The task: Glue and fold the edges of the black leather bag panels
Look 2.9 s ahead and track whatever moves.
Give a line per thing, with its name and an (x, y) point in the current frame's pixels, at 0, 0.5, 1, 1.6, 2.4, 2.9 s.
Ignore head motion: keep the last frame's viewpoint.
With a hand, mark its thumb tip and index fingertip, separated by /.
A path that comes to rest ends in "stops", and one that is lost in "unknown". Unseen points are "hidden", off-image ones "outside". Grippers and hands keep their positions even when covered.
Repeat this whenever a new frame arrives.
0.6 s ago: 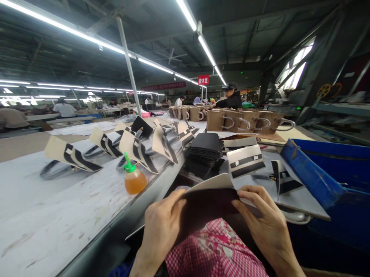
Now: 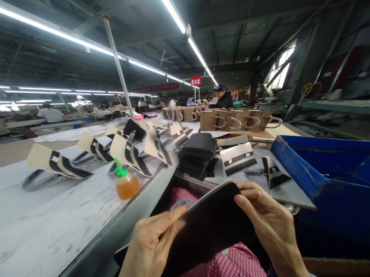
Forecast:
black leather bag panel with wrapped handle: (205, 229) (210, 232) (208, 230) (212, 230) (221, 233) (226, 225)
left hand: (181, 220)/(191, 209) (182, 229)/(194, 213) (185, 215)/(194, 209) (205, 213)/(212, 219) (209, 208)/(214, 217) (217, 185)/(223, 199)
right hand: (236, 194)/(238, 203) (236, 194)/(239, 201) (240, 195)/(242, 203) (239, 196)/(242, 204) (238, 199)/(240, 209) (239, 204)/(234, 209)

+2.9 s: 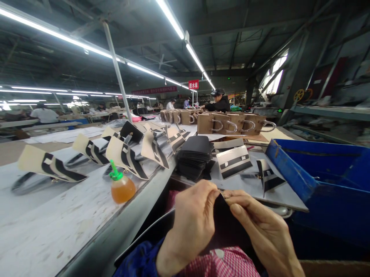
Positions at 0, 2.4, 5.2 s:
black leather bag panel with wrapped handle: (220, 227) (295, 136) hidden
right hand: (233, 206)/(228, 211) (344, 134)/(333, 143) unknown

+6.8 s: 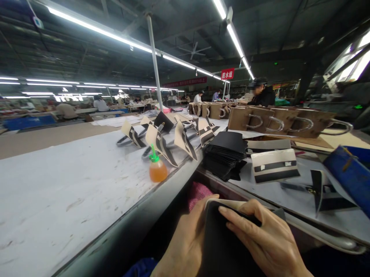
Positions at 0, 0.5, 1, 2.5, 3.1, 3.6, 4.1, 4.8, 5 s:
cream bag panel with black stripes and handle: (228, 206) (226, 208) (225, 215) (230, 240) (236, 250) (242, 255) (247, 255) (241, 254) (242, 254)
black leather lining sheet: (234, 245) (233, 246) (232, 249) (230, 253) (236, 258) (242, 261) (248, 261) (241, 260) (242, 260)
left hand: (217, 223)/(214, 199) (215, 227)/(215, 200) (212, 215)/(227, 210) (208, 222)/(215, 214) (208, 229)/(219, 220) (217, 246)/(232, 230) (221, 256)/(240, 235) (207, 235)/(215, 227) (211, 243)/(219, 232)
right hand: (235, 216)/(220, 210) (234, 216)/(219, 209) (234, 217)/(217, 203) (246, 214)/(247, 212) (252, 212)/(255, 208) (258, 215)/(261, 216) (255, 214)/(246, 214) (271, 217)/(263, 209) (269, 216)/(258, 211)

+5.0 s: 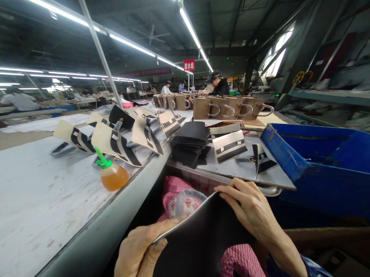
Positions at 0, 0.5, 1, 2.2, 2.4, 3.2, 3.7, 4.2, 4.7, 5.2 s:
cream bag panel with black stripes and handle: (199, 235) (190, 218) (184, 218) (196, 211) (199, 213) (208, 214) (211, 217) (211, 219) (221, 230) (210, 226)
black leather lining sheet: (199, 240) (190, 224) (184, 220) (196, 213) (199, 215) (210, 215) (213, 221) (213, 221) (223, 232) (210, 228)
left hand: (166, 240)/(176, 224) (140, 214)/(152, 206) (122, 217)/(137, 211) (179, 204)/(187, 206) (180, 207)/(186, 209) (203, 189)/(207, 189) (204, 193)/(205, 210) (204, 194)/(205, 213) (214, 194)/(208, 213) (218, 193)/(212, 202)
right hand: (222, 191)/(215, 189) (239, 191)/(243, 189) (233, 185)/(226, 186) (219, 177)/(222, 186) (220, 180)/(223, 190) (224, 181)/(224, 192) (223, 185)/(224, 198) (218, 186)/(232, 175) (223, 182)/(242, 206) (212, 187)/(193, 172)

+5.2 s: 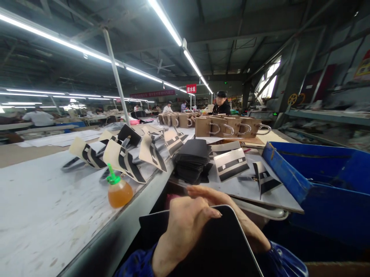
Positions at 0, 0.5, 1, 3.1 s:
cream bag panel with black stripes and handle: (211, 242) (199, 242) (172, 226) hidden
black leather lining sheet: (211, 245) (199, 245) hidden hidden
left hand: (216, 209)/(213, 220) (208, 197)/(196, 215) (140, 176)/(181, 184) (128, 209)/(128, 200)
right hand: (211, 204)/(195, 190) (220, 193)/(225, 217) (197, 204)/(205, 211) unknown

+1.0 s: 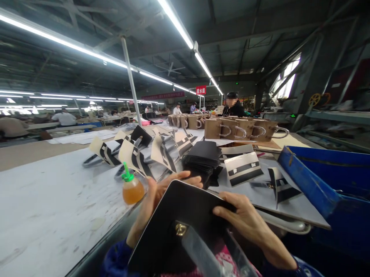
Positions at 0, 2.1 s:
left hand: (156, 175)/(193, 185) (142, 205)/(141, 197)

